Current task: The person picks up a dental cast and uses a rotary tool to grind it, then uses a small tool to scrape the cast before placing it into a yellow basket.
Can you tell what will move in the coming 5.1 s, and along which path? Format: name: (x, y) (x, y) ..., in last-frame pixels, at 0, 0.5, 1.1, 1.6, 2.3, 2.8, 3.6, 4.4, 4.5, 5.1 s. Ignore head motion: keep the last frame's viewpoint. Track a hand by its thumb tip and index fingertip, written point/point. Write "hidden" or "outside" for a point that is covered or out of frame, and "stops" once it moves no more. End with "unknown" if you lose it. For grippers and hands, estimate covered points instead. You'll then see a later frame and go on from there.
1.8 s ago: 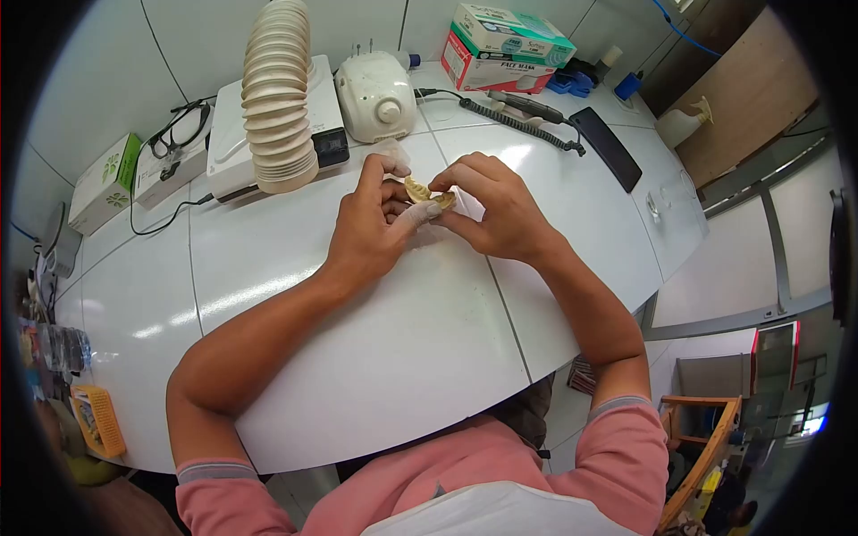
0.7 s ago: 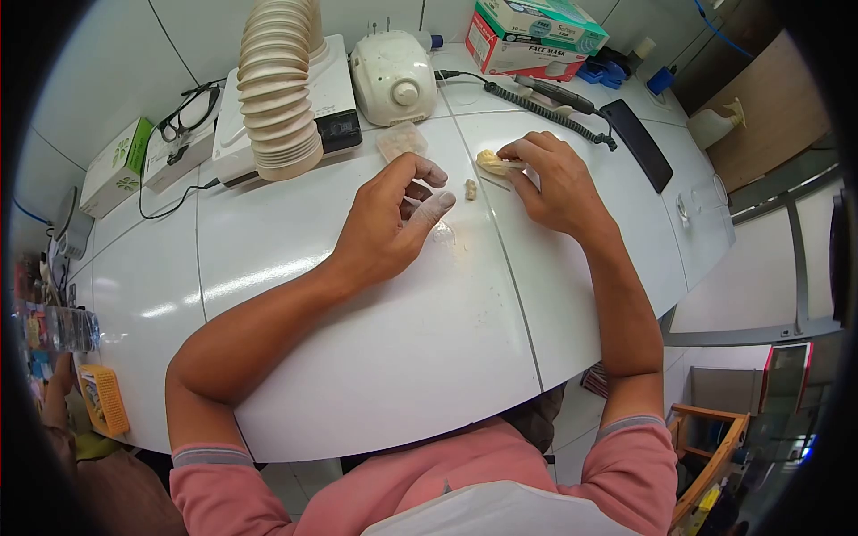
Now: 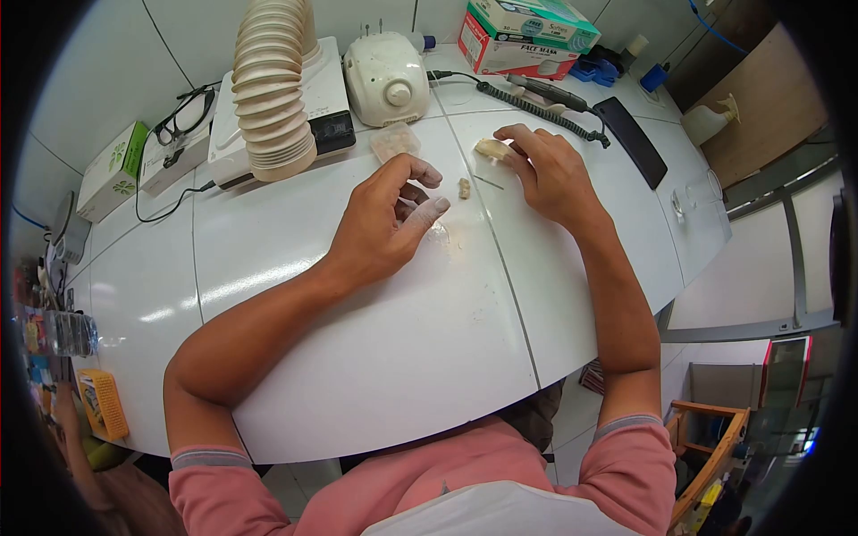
yellow plaster dental cast: (491, 150) (490, 146) (492, 143) (490, 142) (503, 132) (497, 134) (491, 131) (496, 127) (494, 127) (486, 130)
yellow plastic basket with dental impressions: (102, 403) (102, 403) (102, 403) (102, 403) (102, 403) (102, 403) (101, 405) (220, 327) (234, 326) (240, 325)
left hand: (442, 203)/(432, 185) (435, 206)/(438, 184) (439, 207)/(442, 187) (432, 205)/(431, 182) (91, 322)/(73, 310) (69, 408)/(61, 394) (114, 424)/(104, 427) (240, 398)/(231, 399) (251, 399)/(243, 401) (258, 401)/(249, 401)

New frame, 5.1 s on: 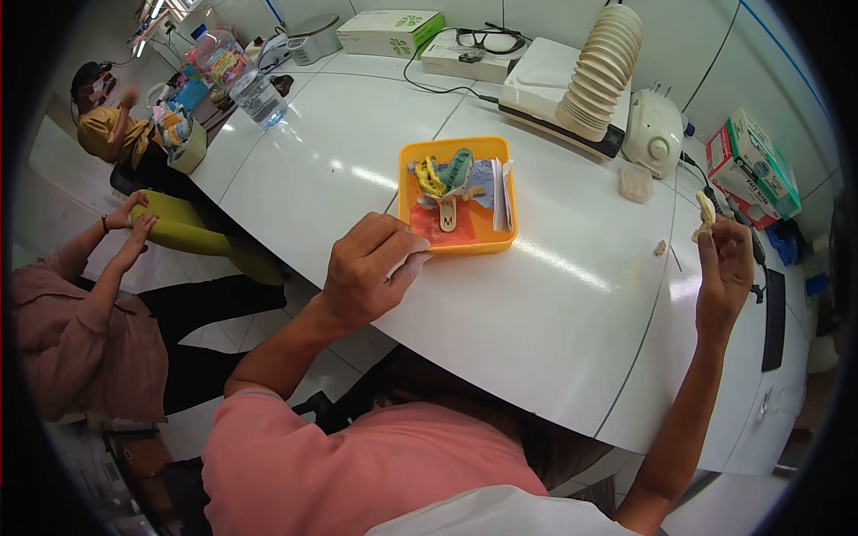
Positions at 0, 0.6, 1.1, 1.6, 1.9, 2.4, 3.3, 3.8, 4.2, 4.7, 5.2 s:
yellow plaster dental cast: (705, 214) (655, 233) (667, 238) (699, 237) (700, 237) (710, 234) (690, 220) (671, 206) (677, 212) stops
yellow plastic basket with dental impressions: (457, 197) (462, 197) (458, 190) (360, 131) (312, 118) (301, 119) stops
rotary handpiece with coiled cord: (756, 245) (756, 245) (756, 245) (756, 245) (756, 245) (756, 245) (756, 245) (756, 245) (742, 221) (762, 228) (709, 271)
left hand: (416, 255)/(417, 246) (429, 251)/(427, 242) (429, 247)/(427, 235) (349, 160)/(341, 151) (308, 140)/(296, 132) (262, 124)/(247, 113) (692, 235)/(694, 223) (679, 223)/(679, 213) (677, 228)/(688, 199) stops
right hand: (704, 238)/(713, 224) (642, 249)/(667, 211) (654, 250)/(675, 214) (689, 246)/(698, 208) (686, 247)/(704, 212) (700, 246)/(714, 212) (688, 243)/(701, 239) (731, 231)/(732, 217) (744, 226)/(754, 211) (758, 232)/(765, 217) (701, 266)/(712, 265)

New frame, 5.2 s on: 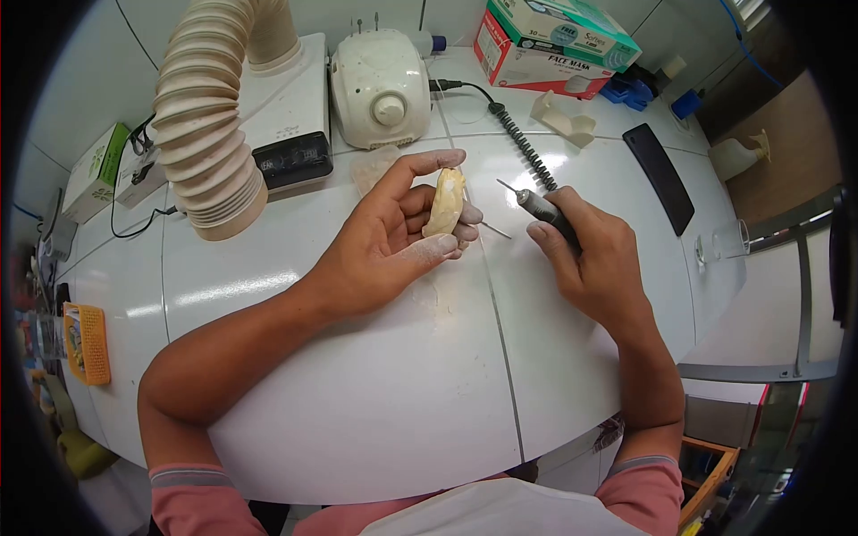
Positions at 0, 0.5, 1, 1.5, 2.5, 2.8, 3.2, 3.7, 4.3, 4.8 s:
left hand: (457, 238)/(459, 159) (458, 241)/(457, 172) (460, 236)/(459, 163) (460, 243)/(454, 156) (460, 252)/(454, 162) (457, 251)/(461, 163) (457, 241)/(464, 167) (454, 232)/(453, 171) (446, 234)/(456, 189) (443, 229)/(457, 193)

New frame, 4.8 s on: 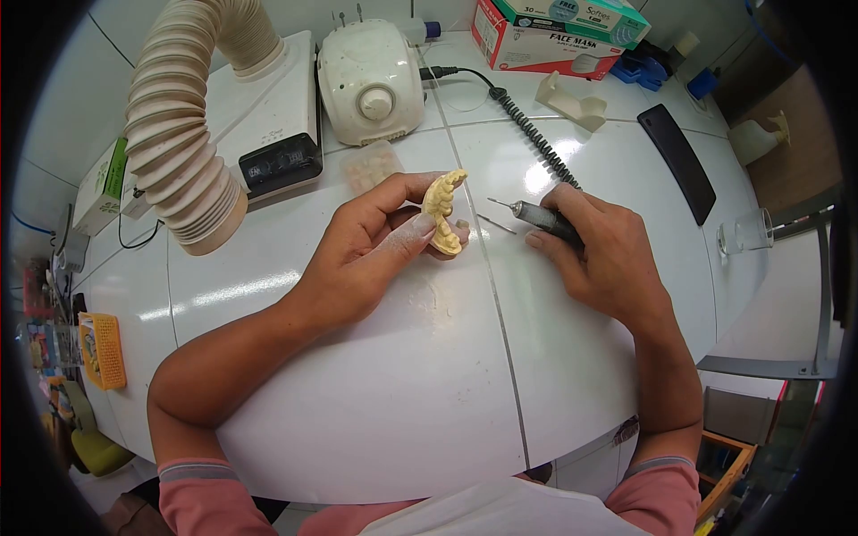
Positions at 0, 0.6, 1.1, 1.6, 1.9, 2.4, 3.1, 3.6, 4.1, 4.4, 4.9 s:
yellow plaster dental cast: (441, 208) (439, 199) (448, 219) (443, 243) (447, 253) (451, 262) (451, 261) (451, 262) (451, 262) (451, 262) (445, 231)
rotary handpiece with coiled cord: (546, 220) (548, 219) (548, 220) (538, 263) (530, 267) (526, 268) (523, 265) (522, 264) (521, 264) (522, 265) (624, 153)
left hand: (434, 229)/(451, 189) (422, 213)/(441, 181) (437, 229)/(449, 189) (438, 235)/(451, 214) (439, 243)/(462, 224) (435, 245)/(458, 236) stops
right hand: (537, 238)/(558, 221) (539, 234)/(559, 220) (539, 237)/(561, 223) (526, 270)/(557, 263) (519, 276)/(554, 269) (512, 277)/(552, 272) (509, 277)/(548, 267) (506, 278)/(546, 266) (507, 277)/(544, 264) (506, 279)/(544, 265) (629, 183)/(625, 131)

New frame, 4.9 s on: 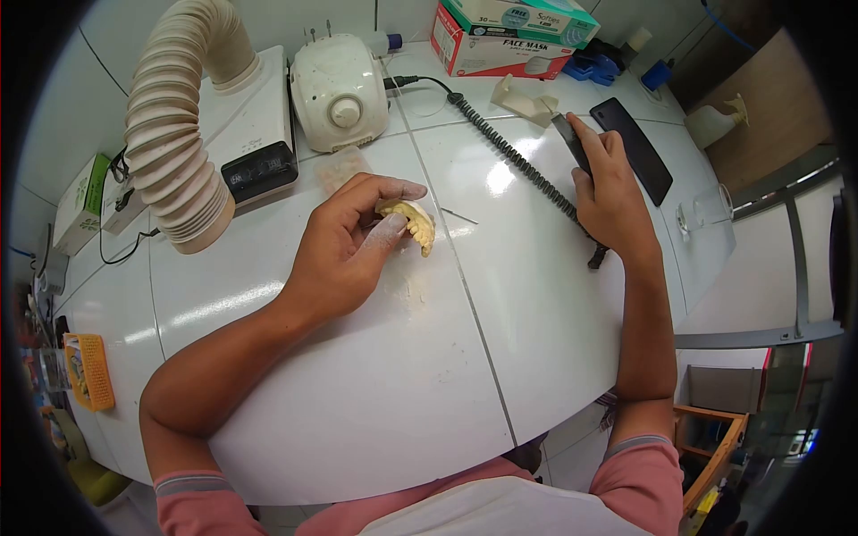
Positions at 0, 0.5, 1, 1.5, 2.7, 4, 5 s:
rotary handpiece with coiled cord: (574, 143) (539, 84) (543, 96) stops
thin metal scraping tool: (460, 216) (460, 216) (460, 216) (458, 213) (483, 209) (488, 208) (453, 219)
left hand: (400, 222)/(420, 197) (390, 214)/(412, 191) (387, 211)/(402, 191) (386, 210)/(397, 187) unknown
right hand: (581, 170)/(574, 124) (554, 103)/(539, 68) (496, 138)/(494, 128) (468, 220)/(469, 214) (513, 215)/(504, 207) (508, 217)/(509, 207) (467, 217)/(459, 204)

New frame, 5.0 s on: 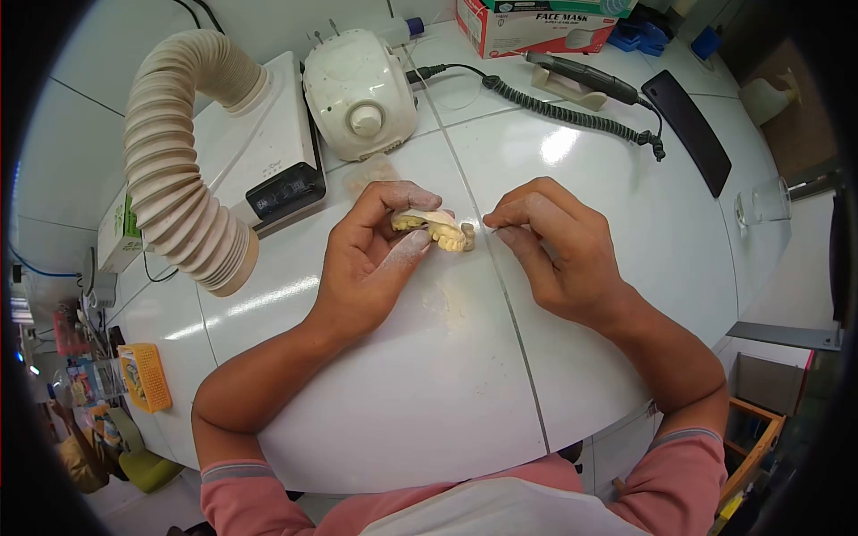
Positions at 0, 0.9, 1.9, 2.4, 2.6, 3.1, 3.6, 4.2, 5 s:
right hand: (505, 231)/(495, 220) (501, 256)/(497, 241) stops

